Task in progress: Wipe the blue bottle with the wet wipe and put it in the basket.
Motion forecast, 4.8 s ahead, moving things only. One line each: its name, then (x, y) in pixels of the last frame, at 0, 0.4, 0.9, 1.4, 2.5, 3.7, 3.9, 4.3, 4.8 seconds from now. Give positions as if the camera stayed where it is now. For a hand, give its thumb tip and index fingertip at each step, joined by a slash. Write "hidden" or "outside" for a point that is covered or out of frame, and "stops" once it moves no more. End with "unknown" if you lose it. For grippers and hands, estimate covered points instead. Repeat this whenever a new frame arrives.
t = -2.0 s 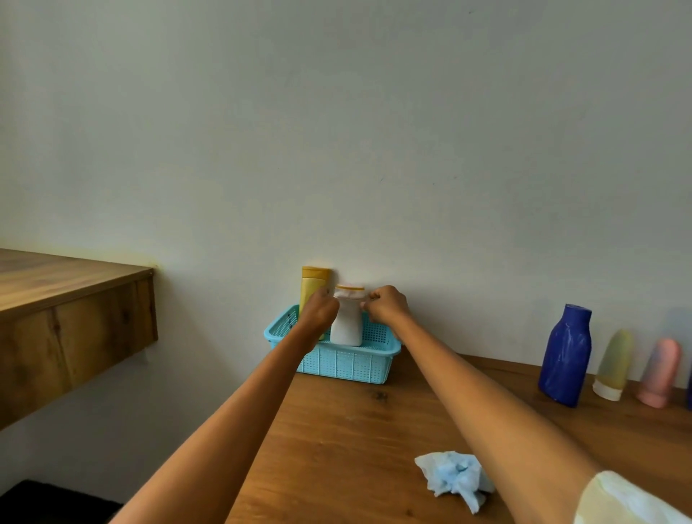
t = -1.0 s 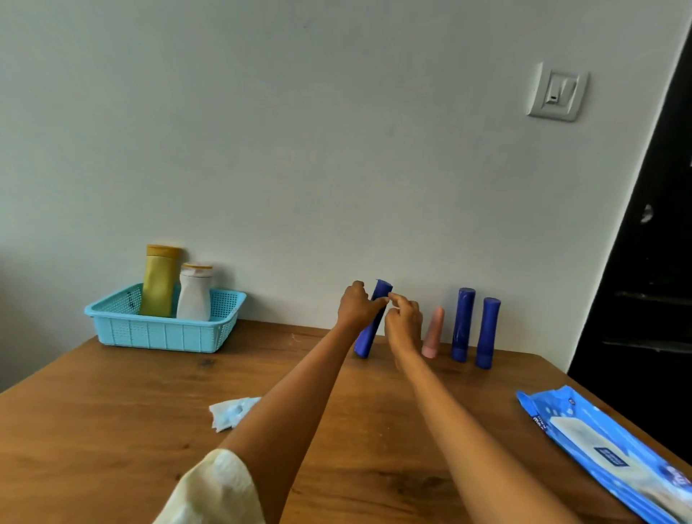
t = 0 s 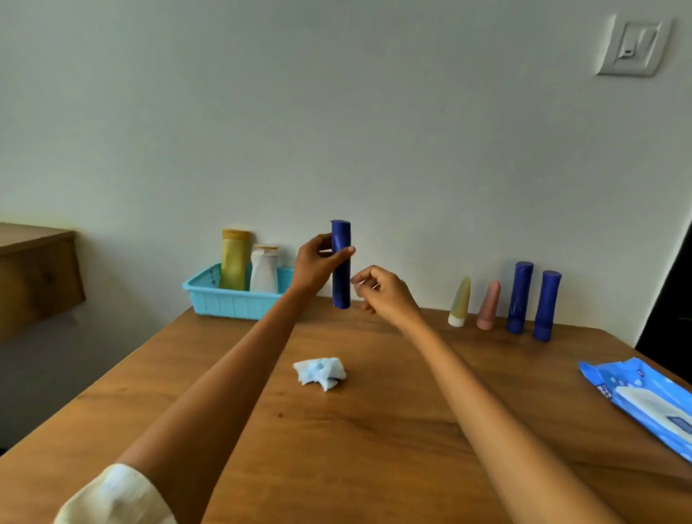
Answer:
blue bottle with tapered neck: (342, 265) (300, 284) (287, 336) (289, 337) (269, 327) (225, 310) (263, 322) (284, 342) (241, 326)
crumpled white wet wipe: (320, 372) (317, 371) (305, 303) (287, 301) (236, 309) (246, 345) (260, 316) (264, 279) (251, 365)
left hand: (352, 247)/(341, 239) (298, 266)/(296, 258) (265, 309)/(281, 306) (267, 309)/(286, 306) (240, 297)/(258, 296) (195, 292)/(203, 285) (233, 299)/(244, 291) (259, 313)/(279, 306) (213, 299)/(233, 299)
right hand: (359, 285)/(351, 282) (321, 375)/(315, 354) (309, 301)/(308, 283) (292, 297)/(289, 289) (244, 317)/(244, 298) (249, 345)/(248, 336) (267, 316)/(262, 305) (278, 281)/(281, 252) (256, 352)/(255, 351)

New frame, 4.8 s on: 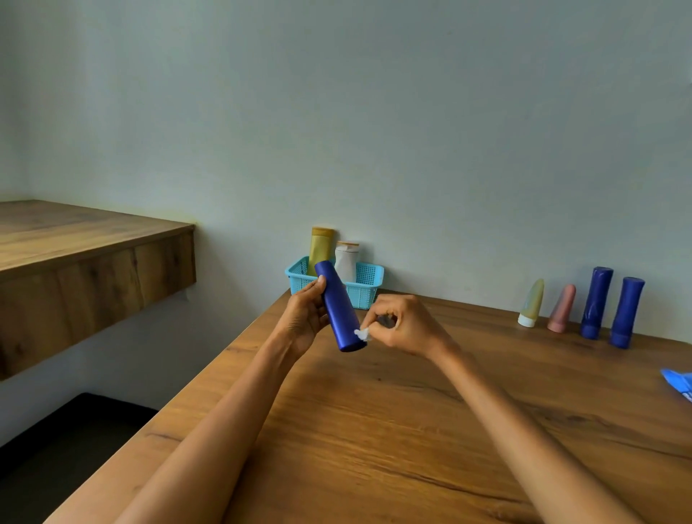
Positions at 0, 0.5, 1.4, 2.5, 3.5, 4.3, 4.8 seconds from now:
blue bottle with tapered neck: (339, 307) (338, 295) (331, 292) (341, 296) (348, 308) (352, 317) (364, 309)
crumpled white wet wipe: (362, 334) (321, 262) (348, 316) (344, 281) hidden (360, 305) (378, 296)
left hand: (330, 280)/(339, 283) (320, 265)/(334, 267) (313, 268)/(324, 271) (328, 274)/(335, 268) (338, 279)/(342, 282) (345, 277)/(339, 286) (338, 276)/(353, 277)
right hand: (364, 325)/(362, 325) (329, 262)/(323, 254) (357, 311)/(348, 308) (350, 304)/(344, 277) (357, 276)/(350, 267) (352, 315)/(349, 295) (380, 306)/(372, 300)

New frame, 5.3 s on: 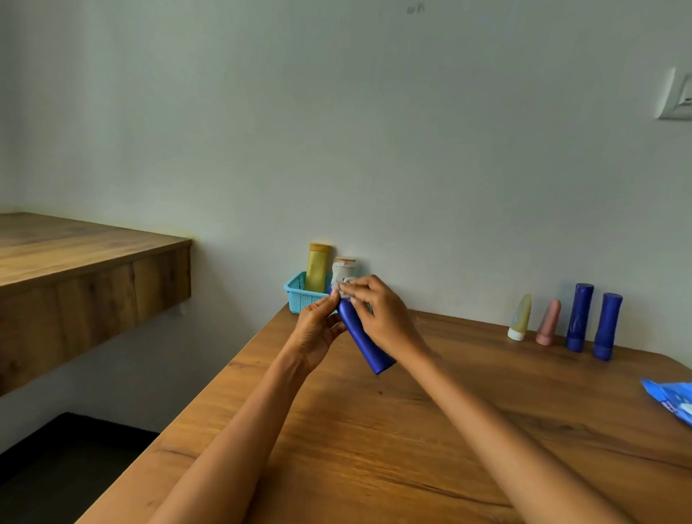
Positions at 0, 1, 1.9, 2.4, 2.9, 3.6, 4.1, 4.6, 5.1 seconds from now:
blue bottle with tapered neck: (360, 331) (360, 334) (349, 329) (348, 327) (347, 321) (340, 318) (347, 320) (343, 312) (351, 318)
crumpled white wet wipe: (347, 290) (349, 293) (375, 336) (343, 303) (368, 307) (369, 344) (345, 298) (385, 335) (369, 303)
left hand: (342, 294)/(354, 295) (332, 297)/(345, 291) (324, 295)/(335, 290) (328, 293)/(337, 293) (322, 290)/(326, 293) (322, 293)/(320, 298) (321, 285)/(331, 286) (315, 288)/(319, 285) (331, 290)/(331, 287)
right hand: (352, 295)/(340, 277) (356, 309)/(341, 287) (382, 335)/(371, 335) (346, 319)/(341, 302) (373, 319)/(367, 307) (376, 359)/(368, 349) (349, 305)/(341, 293) (384, 336)/(384, 323) (374, 302)/(367, 292)

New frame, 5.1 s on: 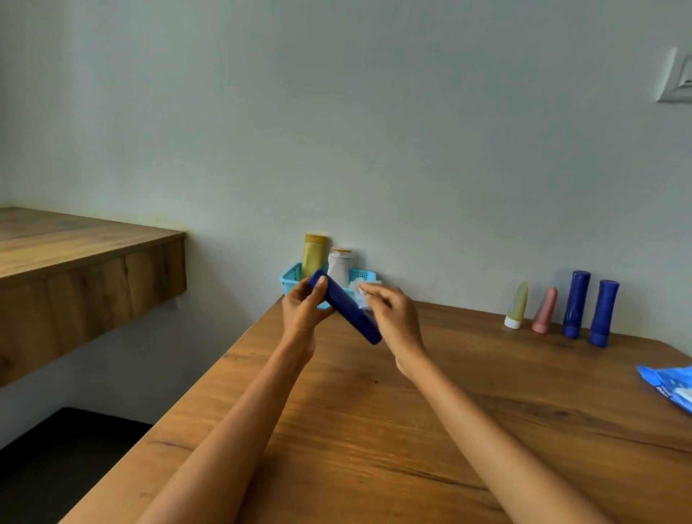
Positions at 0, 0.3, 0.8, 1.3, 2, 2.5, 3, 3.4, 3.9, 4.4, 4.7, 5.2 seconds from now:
blue bottle with tapered neck: (346, 308) (334, 302) (346, 332) (342, 321) (360, 313) (349, 311) (361, 320) (346, 321) (336, 311) (339, 308) (349, 307) (345, 310)
crumpled white wet wipe: (363, 293) (348, 316) (334, 305) (355, 310) (377, 300) (361, 294) (360, 279) (358, 322) (344, 306) (394, 304) (390, 316) (349, 289)
left hand: (325, 280)/(326, 277) (315, 280)/(318, 282) (330, 283)/(329, 293) (323, 284)/(318, 296) (332, 287)/(342, 280) (323, 282)/(326, 272) (336, 292)/(329, 293) (331, 294)/(320, 298) (319, 288)/(311, 297) (305, 290)/(294, 296) (324, 288)/(304, 285) (334, 290)/(328, 285)
right hand: (369, 291)/(361, 281) (348, 329)/(341, 318) (335, 317)/(333, 306) (344, 320)/(351, 305) (370, 308)/(368, 303) (359, 289)/(348, 292) (364, 290)/(351, 281) (361, 328)/(365, 332) (348, 317)/(340, 302) (397, 306)/(390, 298) (387, 313)/(386, 309) (350, 298)/(348, 282)

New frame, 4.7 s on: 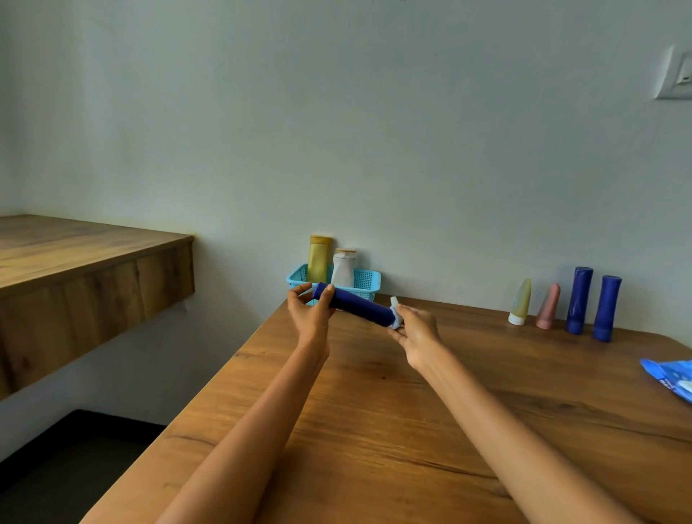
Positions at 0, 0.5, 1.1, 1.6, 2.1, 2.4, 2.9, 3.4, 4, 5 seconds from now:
blue bottle with tapered neck: (356, 306) (352, 308) (351, 310) (348, 313) (356, 303) (362, 301) (360, 307) (369, 308) (365, 261) (368, 265)
crumpled white wet wipe: (396, 313) (355, 288) (355, 280) (380, 293) (367, 333) (402, 329) (413, 346) (418, 358) stops
left hand: (331, 288)/(311, 285) (341, 289)/(334, 284) (327, 289)/(321, 284) (323, 289)/(313, 277) (327, 274)/(325, 255) (330, 276)/(328, 260) (336, 281)/(328, 261) (344, 281)/(337, 260) (350, 231)/(347, 208) (357, 258)/(362, 263)
right hand: (393, 311)/(392, 307) (357, 297)/(354, 281) (352, 288)/(349, 273) (379, 299)/(377, 297) (377, 304)/(364, 311) (399, 318)/(391, 323) (417, 347)/(405, 341) (409, 323)/(406, 317) (376, 265)/(369, 262) (369, 274)/(379, 269)

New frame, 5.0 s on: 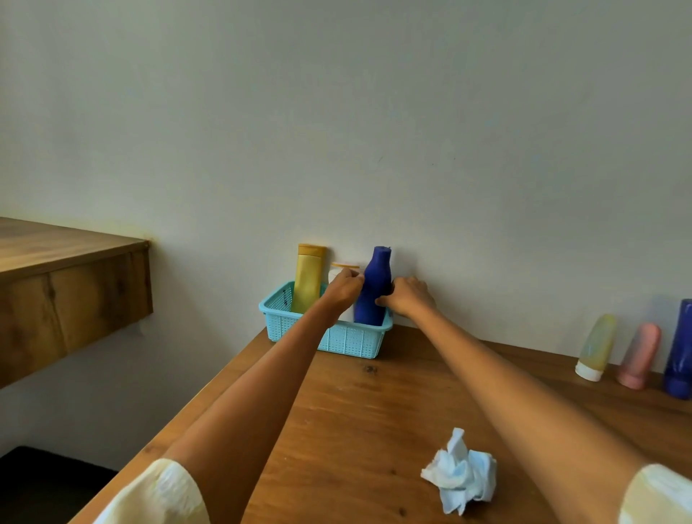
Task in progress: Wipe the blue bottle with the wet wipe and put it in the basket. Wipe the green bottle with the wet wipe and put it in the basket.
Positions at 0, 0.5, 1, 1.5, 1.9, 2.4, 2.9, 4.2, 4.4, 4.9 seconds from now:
crumpled white wet wipe: (461, 473) (461, 473) (461, 473) (461, 473) (461, 473) (461, 473) (461, 473) (428, 361) (378, 330) (361, 334)
pale green bottle with white cap: (596, 348) (596, 348) (596, 348) (596, 348) (596, 348) (573, 342) (515, 309) (369, 385) (378, 386) (368, 379)
left hand: (360, 277)/(367, 284) (358, 279)/(365, 287) (374, 276)/(375, 277) (580, 341)/(551, 317) (626, 331)/(590, 300) (587, 327)/(574, 308) (530, 297)/(504, 269) (357, 359)/(371, 339) (364, 359)/(380, 340) (349, 353)/(365, 332)
right hand: (376, 298)/(390, 292) (377, 288)/(388, 287) (404, 281)/(420, 275) (615, 341)/(619, 331) (627, 329)/(629, 312) (620, 332)/(588, 315) (494, 326)/(521, 298) (417, 356)/(421, 334) (374, 329)/(375, 316) (360, 328)/(362, 314)

